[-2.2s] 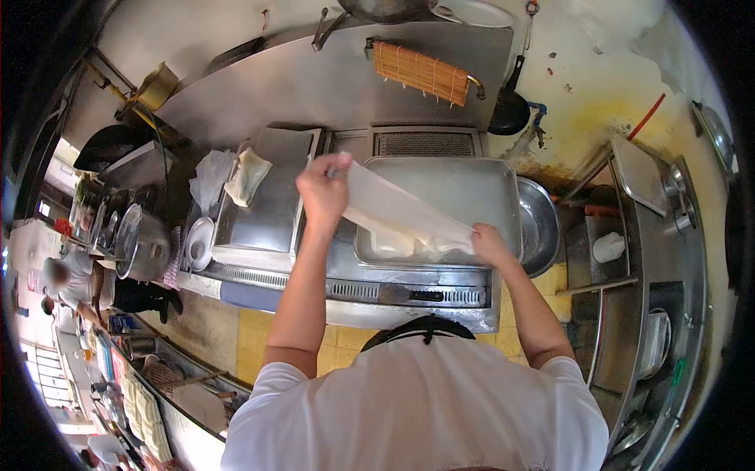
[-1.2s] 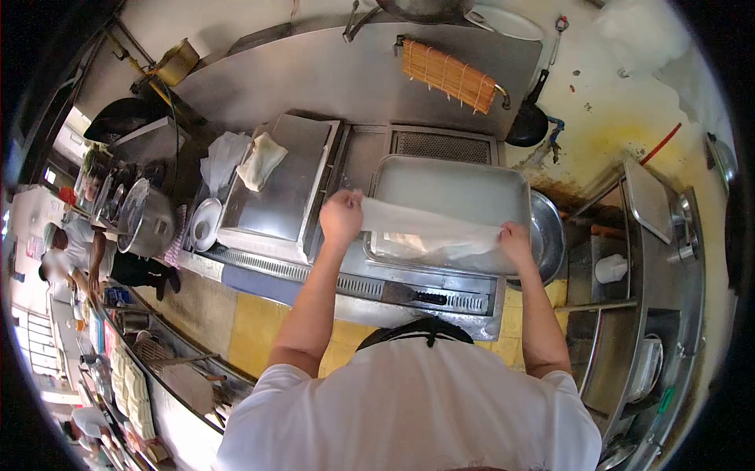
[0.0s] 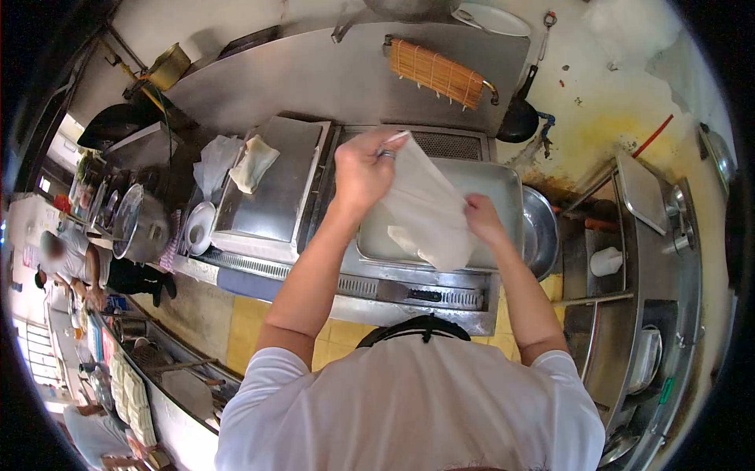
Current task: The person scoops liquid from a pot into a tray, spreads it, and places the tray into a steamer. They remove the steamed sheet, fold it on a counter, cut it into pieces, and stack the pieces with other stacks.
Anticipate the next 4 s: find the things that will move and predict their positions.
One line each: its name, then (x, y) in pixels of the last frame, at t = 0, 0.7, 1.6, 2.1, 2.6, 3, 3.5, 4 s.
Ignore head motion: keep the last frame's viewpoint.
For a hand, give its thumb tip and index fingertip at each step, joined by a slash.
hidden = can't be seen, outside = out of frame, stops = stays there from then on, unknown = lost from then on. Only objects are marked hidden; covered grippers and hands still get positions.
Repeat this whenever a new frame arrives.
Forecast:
white steaming cloth: (429, 210) (423, 233) (422, 230) (416, 236) (409, 244) (420, 221) (454, 231) (443, 226)
left hand: (390, 152)/(401, 135) (381, 219)/(378, 218) (411, 185)/(423, 174) (414, 188)/(420, 181) (414, 185)/(412, 180) (428, 190)/(422, 197) (436, 260)/(428, 262) (361, 226)/(370, 217)
right hand: (464, 209)/(461, 207) (475, 231)/(474, 226) (431, 199)/(424, 192) (419, 202)/(410, 193) (420, 218)/(412, 214) (431, 209)/(434, 210) (500, 171)/(498, 179) (580, 166)/(576, 166)

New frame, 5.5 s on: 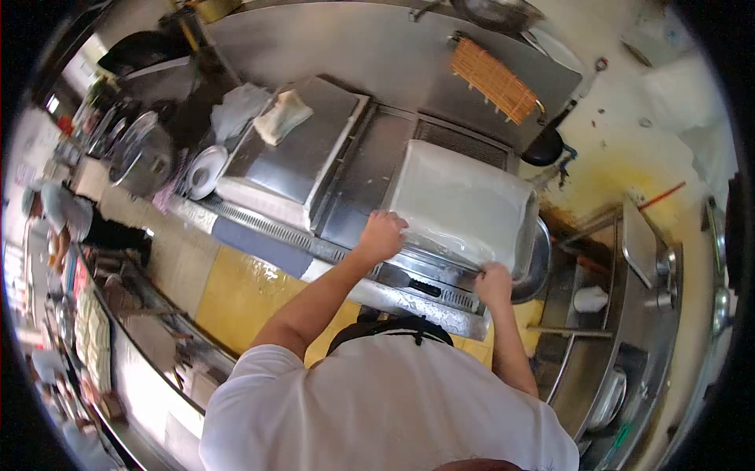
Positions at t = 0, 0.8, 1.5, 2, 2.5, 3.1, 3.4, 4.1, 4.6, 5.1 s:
white steaming cloth: (462, 206) (437, 257) hidden hidden hidden hidden hidden hidden hidden hidden
left hand: (402, 237)/(403, 233) (299, 344)/(296, 339) (206, 408)/(206, 406) (180, 409)/(181, 409) (184, 440)/(186, 441) outside outside stops
right hand: (483, 277)/(486, 269) (326, 339)/(314, 325) (207, 399)/(199, 393) (169, 398)/(167, 399) (160, 420)/(161, 422) (171, 454)/(171, 455) (172, 463)/(173, 462) outside (173, 461)/(177, 462) (164, 453)/(165, 453)

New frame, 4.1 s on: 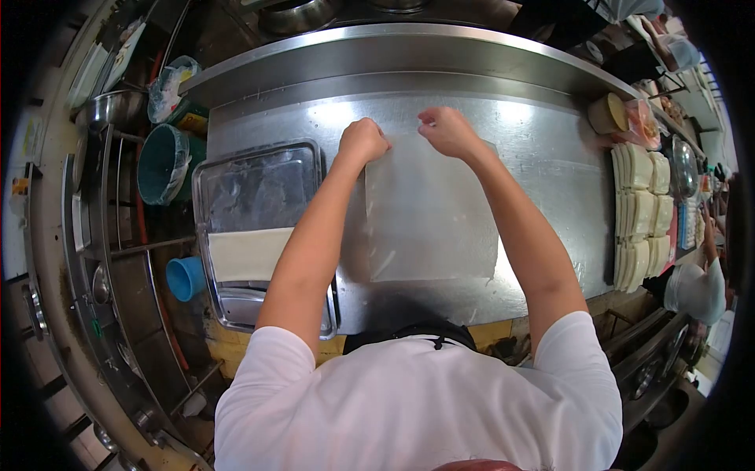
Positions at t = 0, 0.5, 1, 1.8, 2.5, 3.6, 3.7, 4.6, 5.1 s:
steamed rice noodle sheet: (428, 207) (432, 207) (430, 207) (433, 230) (431, 232) (432, 231) (433, 231) (440, 234) (434, 271)
left hand: (388, 145)/(378, 141) (386, 142)/(377, 139) (387, 144)/(377, 141) (371, 246)/(371, 240) (378, 218)/(377, 211) (391, 203)/(385, 201) (388, 204)/(381, 204) (377, 240)/(376, 232) (371, 306)/(372, 297)
right hand: (426, 128)/(423, 116) (468, 154)/(461, 149) (491, 149)/(490, 148) (497, 241)/(495, 230) (410, 223)/(430, 193) (424, 206)/(417, 197) (456, 210)/(448, 204) (518, 248)/(518, 243) (500, 299)/(498, 287)

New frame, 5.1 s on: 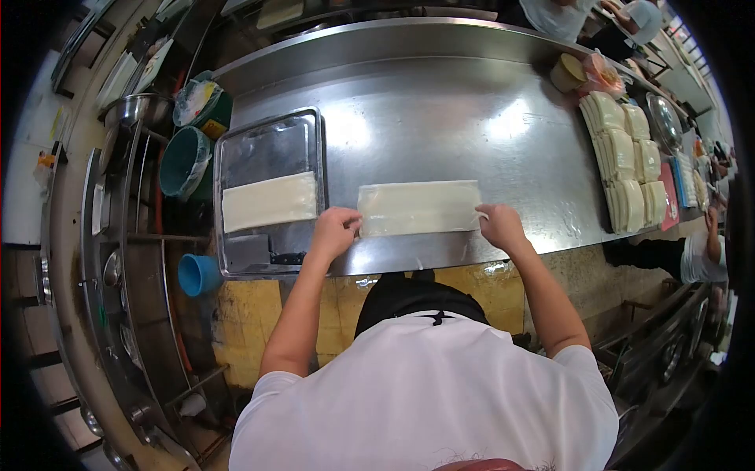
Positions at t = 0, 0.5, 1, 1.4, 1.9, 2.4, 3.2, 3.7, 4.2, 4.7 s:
steamed rice noodle sheet: (420, 208) (421, 208) (422, 210) (429, 206) (511, 208) (396, 218) (270, 204) (271, 201) (274, 202) (266, 200)
left hand: (357, 223)/(359, 216) (351, 193)/(348, 185) (367, 194)/(364, 199) (376, 185)/(369, 190) (555, 182)/(538, 179) (327, 172)/(319, 180) (209, 198)/(213, 201) (209, 191)/(213, 193) (221, 208)/(214, 203) (215, 221)/(213, 213)
right hand: (482, 218)/(480, 210) (368, 191)/(371, 183) (398, 194)/(399, 186) (471, 249)/(472, 241) (509, 232)/(509, 223) (463, 240)/(451, 228) (290, 189)/(288, 185) (287, 183)/(286, 181) (293, 186)/(296, 183) (278, 219)/(286, 207)

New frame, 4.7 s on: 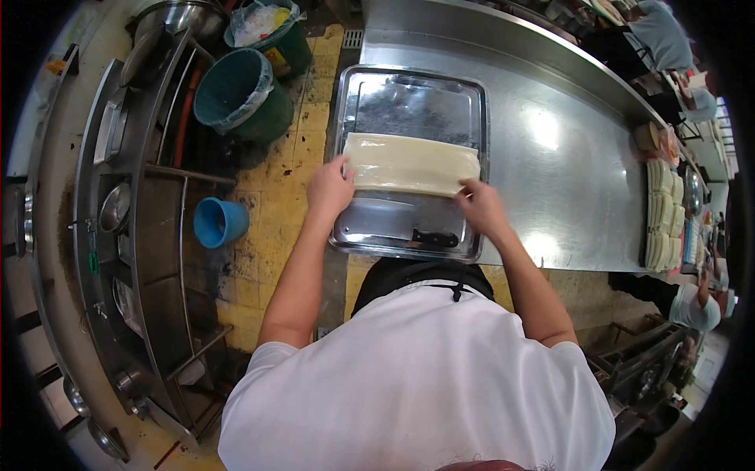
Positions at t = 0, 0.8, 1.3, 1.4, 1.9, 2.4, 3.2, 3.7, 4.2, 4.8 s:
black-handled cleaver: (394, 224) (394, 227) (419, 176) (418, 172) (416, 168) (418, 167) (418, 174) (414, 168) (388, 208) (382, 227)
left hand: (352, 175)/(344, 162) (350, 191)/(341, 175) (330, 151)/(325, 137) (329, 149)/(326, 134) (330, 140)/(328, 128) (342, 128)/(341, 116) (429, 136)/(424, 127) (424, 130)/(418, 119) (336, 132)/(336, 127) (386, 168)/(387, 160)
right hand: (459, 196)/(462, 184) (428, 251)/(430, 241) (427, 199)/(413, 223) (425, 195)/(410, 217) (421, 190)/(408, 210) (420, 192)/(408, 210) (420, 193)/(407, 211) (416, 185)/(404, 207) (423, 235)/(427, 220) (442, 165)/(451, 151)

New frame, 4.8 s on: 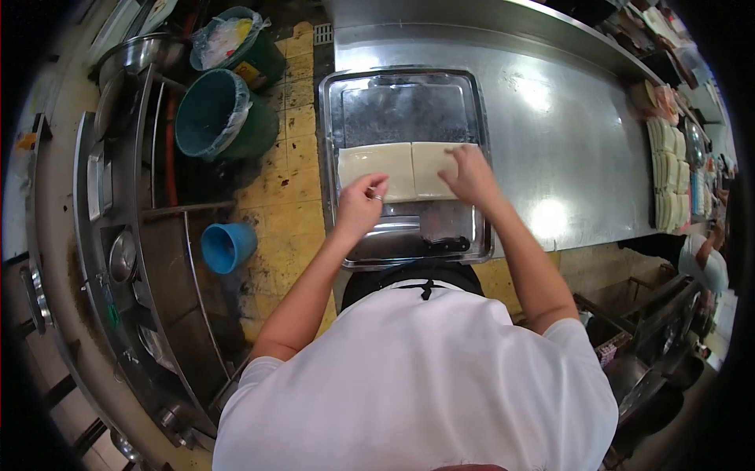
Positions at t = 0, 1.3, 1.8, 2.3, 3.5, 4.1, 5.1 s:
cut stack of folded rice noodle: (441, 171) (448, 186) (450, 230) (458, 252) (500, 269) (599, 327) (676, 297)
cut stack of folded rice noodle: (376, 168) (376, 168) (379, 174) (379, 175) (402, 197) (573, 271) (672, 258)
left hand: (385, 186)/(384, 176) (388, 192)/(388, 185) (383, 154)/(371, 144) (384, 166)/(374, 155) (410, 194)/(413, 189) (584, 271)/(582, 265) (678, 260)/(675, 259)
right hand: (442, 171)/(449, 154) (462, 186)/(448, 178) (466, 239)/(456, 222) (472, 264)/(463, 245) (504, 277)/(496, 252) (596, 331)/(595, 313) (675, 304)/(673, 296)

